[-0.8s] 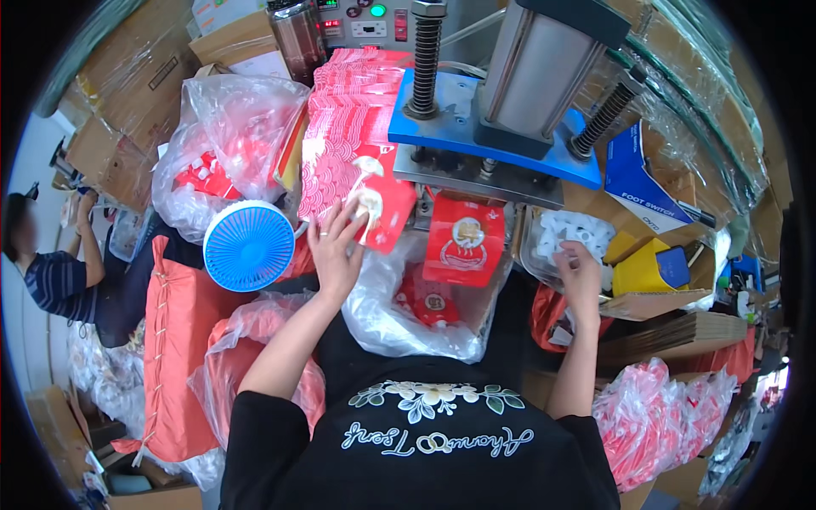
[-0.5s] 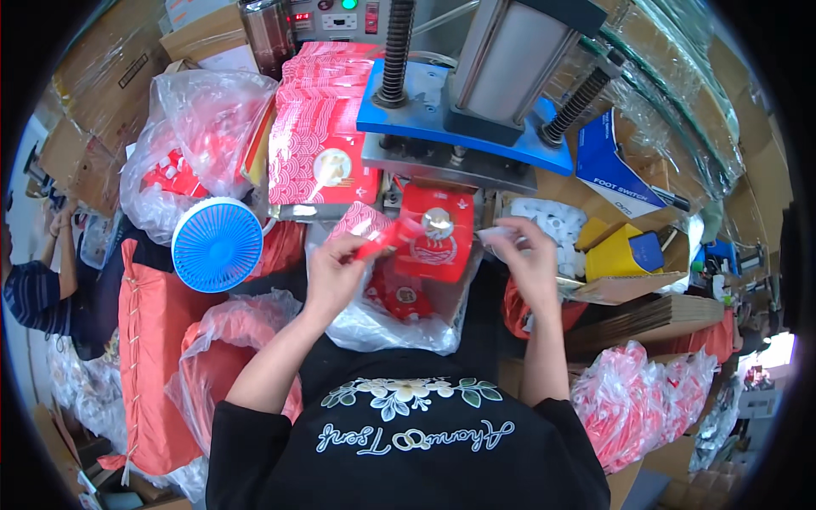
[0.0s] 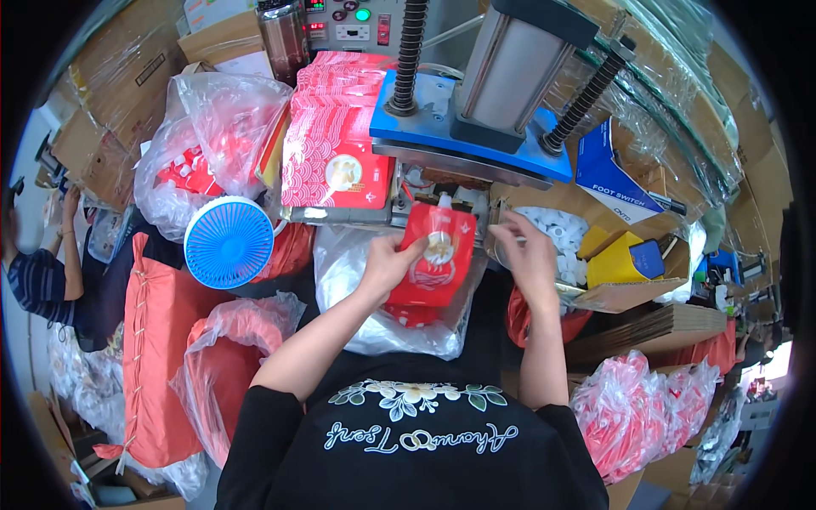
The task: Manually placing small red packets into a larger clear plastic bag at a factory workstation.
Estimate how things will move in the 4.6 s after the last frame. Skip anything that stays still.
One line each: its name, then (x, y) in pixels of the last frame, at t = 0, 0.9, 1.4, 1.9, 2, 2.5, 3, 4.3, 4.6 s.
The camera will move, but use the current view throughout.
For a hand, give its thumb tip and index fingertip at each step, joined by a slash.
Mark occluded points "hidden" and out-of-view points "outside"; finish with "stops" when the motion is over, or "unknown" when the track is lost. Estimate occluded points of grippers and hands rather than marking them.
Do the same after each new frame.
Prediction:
red printed pouch: (435, 254) (408, 298) (408, 298) (408, 298) (408, 298) (408, 298) hidden hidden hidden
red printed pouch: (337, 175) (383, 230) (434, 253) (436, 232) (436, 232) (436, 232) hidden hidden hidden
red printed pouch: hidden (334, 175) (334, 175) (339, 174) (341, 201) (416, 270) (440, 245) hidden hidden
red printed pouch: hidden hidden hidden hidden hidden (337, 178) (337, 178) (441, 249) (436, 244)
white plastic spout: hidden (478, 239) (442, 200) hidden hidden hidden hidden hidden hidden
white plastic spout: hidden hidden hidden hidden (546, 245) (443, 260) hidden hidden hidden
left hand: (429, 242)/(427, 250) (372, 256)/(375, 248) (426, 239)/(426, 245) (377, 216)/(360, 185) (350, 231)/(344, 207) (406, 281)/(407, 277) (433, 218)/(434, 226) (429, 225)/(430, 235) (418, 213)/(414, 214)
right hand: (497, 235)/(504, 219) (482, 246)/(482, 232) (504, 228)/(512, 213) (538, 246)/(543, 242) (542, 243)/(548, 242) (444, 264)/(444, 250) (508, 253)/(515, 244) (526, 229)/(535, 215) (517, 243)/(527, 227)

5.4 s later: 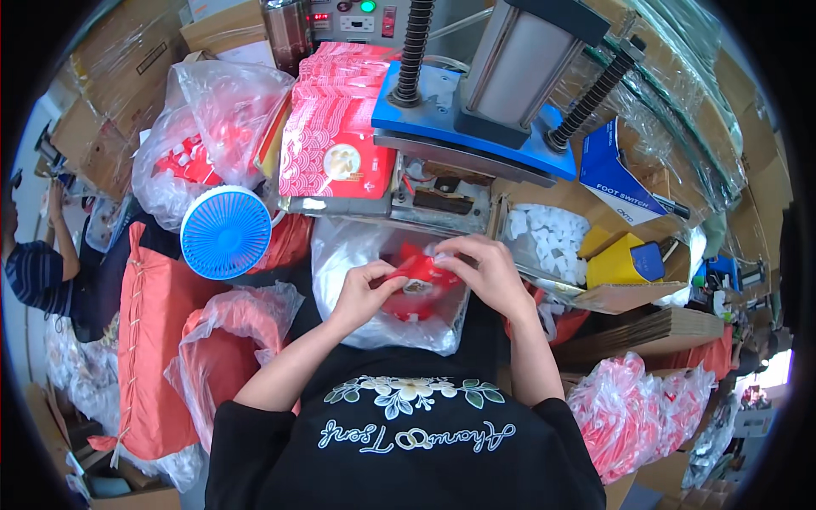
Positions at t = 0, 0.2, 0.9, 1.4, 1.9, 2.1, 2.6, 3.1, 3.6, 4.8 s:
red printed pouch: (420, 269) (430, 261) (441, 236) (441, 236) hidden hidden hidden hidden hidden hidden
red printed pouch: (335, 164) (335, 164) (338, 201) (419, 268) (440, 238) (431, 239) (439, 236) hidden hidden hidden
red printed pouch: hidden hidden (334, 166) (334, 166) (334, 166) (334, 166) (364, 220) (426, 264) (438, 235) hidden
red printed pouch: hidden hidden hidden hidden hidden hidden (333, 165) (333, 165) (333, 165) (440, 237)
white plastic spout: (442, 259) (445, 208) hidden hidden hidden hidden hidden hidden hidden hidden
white plastic spout: hidden hidden (533, 229) (442, 254) hidden hidden hidden hidden hidden hidden
white plastic spout: hidden hidden hidden hidden hidden hidden (508, 232) (441, 213) hidden hidden
left hand: (405, 279)/(404, 277) (419, 248)/(417, 253) (342, 230)/(336, 204) (404, 276)/(405, 272) (430, 212)/(433, 220) (412, 204)/(404, 194) (354, 241)/(355, 233) (417, 253)/(415, 256) (394, 200)/(375, 169) (434, 214)/(434, 221)
right hand: (447, 260)/(444, 247) (482, 229)/(483, 213) (524, 233)/(529, 222) (443, 261)/(437, 239) (546, 258)/(556, 245) (533, 255)/(539, 239) (509, 241)/(506, 227) (479, 237)/(481, 217) (516, 245)/(514, 227) (537, 239)/(542, 228)

